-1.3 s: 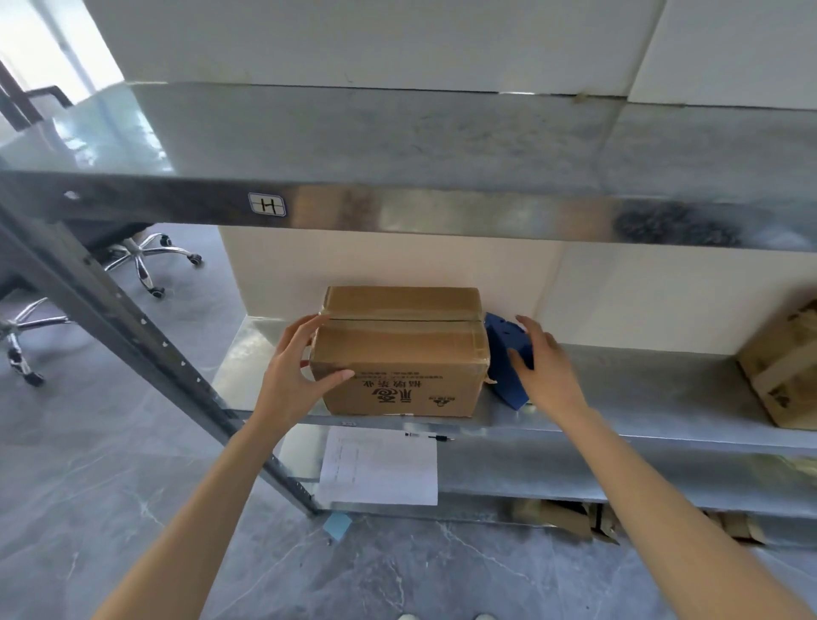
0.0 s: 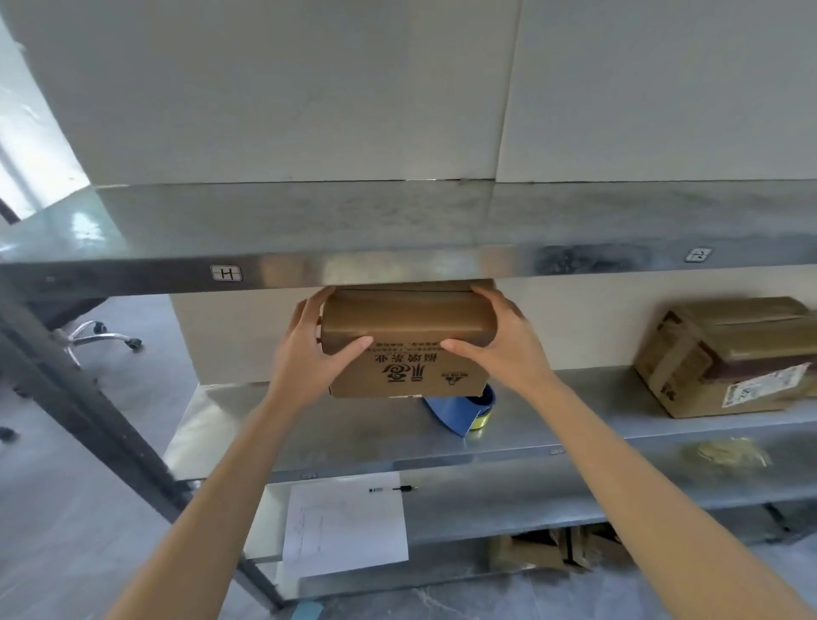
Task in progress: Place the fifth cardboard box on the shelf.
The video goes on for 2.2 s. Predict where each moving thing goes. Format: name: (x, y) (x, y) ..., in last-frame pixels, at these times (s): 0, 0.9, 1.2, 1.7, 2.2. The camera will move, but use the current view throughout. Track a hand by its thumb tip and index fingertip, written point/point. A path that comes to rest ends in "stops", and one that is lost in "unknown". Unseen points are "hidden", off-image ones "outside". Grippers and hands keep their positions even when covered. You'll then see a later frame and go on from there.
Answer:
small brown cardboard box with black Chinese print: (407, 341) (612, 344) (613, 354) (607, 363) (616, 364)
left hand: (370, 337)/(337, 286) (562, 350)/(538, 311) (565, 357)/(542, 323) (564, 361)/(544, 331) (578, 369)/(555, 339)
right hand: (442, 340)/(474, 284) (644, 352)/(650, 308) (650, 361)/(649, 324) (645, 370)/(652, 329) (657, 372)/(660, 329)

